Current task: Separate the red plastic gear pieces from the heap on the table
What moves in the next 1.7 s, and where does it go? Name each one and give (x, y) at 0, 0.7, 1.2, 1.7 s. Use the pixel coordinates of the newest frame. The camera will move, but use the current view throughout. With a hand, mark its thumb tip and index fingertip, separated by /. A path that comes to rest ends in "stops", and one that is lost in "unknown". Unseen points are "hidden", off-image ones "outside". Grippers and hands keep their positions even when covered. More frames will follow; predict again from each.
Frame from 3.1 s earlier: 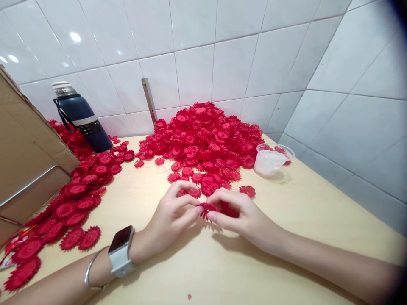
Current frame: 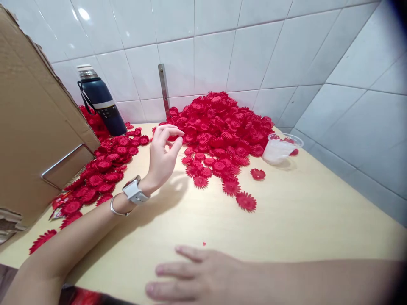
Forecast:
left hand: (181, 139)/(185, 138) (179, 140)/(184, 137) (250, 169)/(258, 124) (248, 133)/(256, 92)
right hand: outside/(154, 299) (211, 113)/(192, 119) unknown

